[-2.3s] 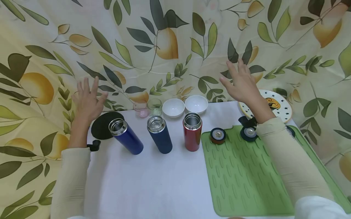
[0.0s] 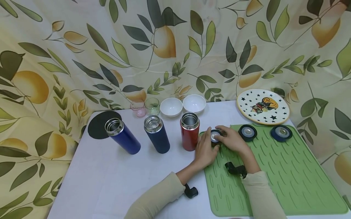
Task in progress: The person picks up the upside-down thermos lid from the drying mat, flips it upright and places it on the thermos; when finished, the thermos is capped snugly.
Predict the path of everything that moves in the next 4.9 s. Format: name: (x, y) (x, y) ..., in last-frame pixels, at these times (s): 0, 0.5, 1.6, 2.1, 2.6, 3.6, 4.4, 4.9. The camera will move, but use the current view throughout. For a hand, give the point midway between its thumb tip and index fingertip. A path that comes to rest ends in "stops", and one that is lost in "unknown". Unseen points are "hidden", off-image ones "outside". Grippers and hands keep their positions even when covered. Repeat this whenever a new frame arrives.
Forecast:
red thermos lid: (216, 136) (220, 134) (220, 136) (225, 135) (224, 137) (222, 136) (224, 134) (207, 112)
left hand: (220, 135) (226, 133) (225, 136) (224, 131) (225, 133) (225, 136) (220, 135) (192, 124)
right hand: (221, 131) (225, 128) (227, 129) (233, 126) (230, 129) (227, 132) (229, 133) (212, 113)

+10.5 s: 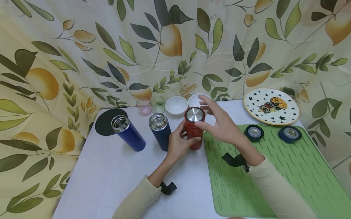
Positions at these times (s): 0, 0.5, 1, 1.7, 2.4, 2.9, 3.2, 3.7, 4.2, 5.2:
right hand: (202, 111) (199, 119) (201, 114) (201, 112) (200, 115) (199, 119) (197, 119) (199, 119) (196, 118) (197, 117)

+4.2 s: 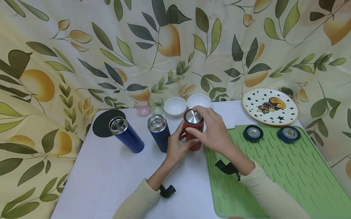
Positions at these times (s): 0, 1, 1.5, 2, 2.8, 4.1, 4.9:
dark blue thermos lid: (253, 133) (253, 133) (253, 133) (253, 133) hidden (253, 133) (241, 133)
left hand: (198, 127) (198, 128) (199, 128) (200, 128) (193, 123) (258, 137) (248, 131)
right hand: (195, 119) (196, 118) (197, 120) (197, 120) (238, 104) (261, 128) (246, 128)

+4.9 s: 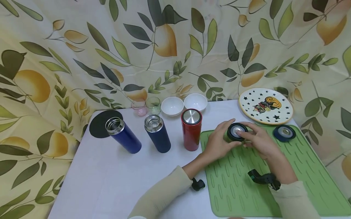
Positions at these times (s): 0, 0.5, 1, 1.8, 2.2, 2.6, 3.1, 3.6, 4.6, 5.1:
dark blue thermos lid: (237, 132) (229, 139) (226, 143) (225, 136) (223, 137) (224, 138) (224, 139) (227, 136) (185, 106) (152, 118)
left hand: (244, 130) (235, 139) (232, 143) (228, 134) (226, 134) (227, 137) (229, 140) (225, 138) (156, 126) (162, 128)
right hand: (243, 127) (234, 130) (230, 136) (232, 131) (231, 128) (231, 129) (230, 133) (233, 136) (188, 108) (154, 119)

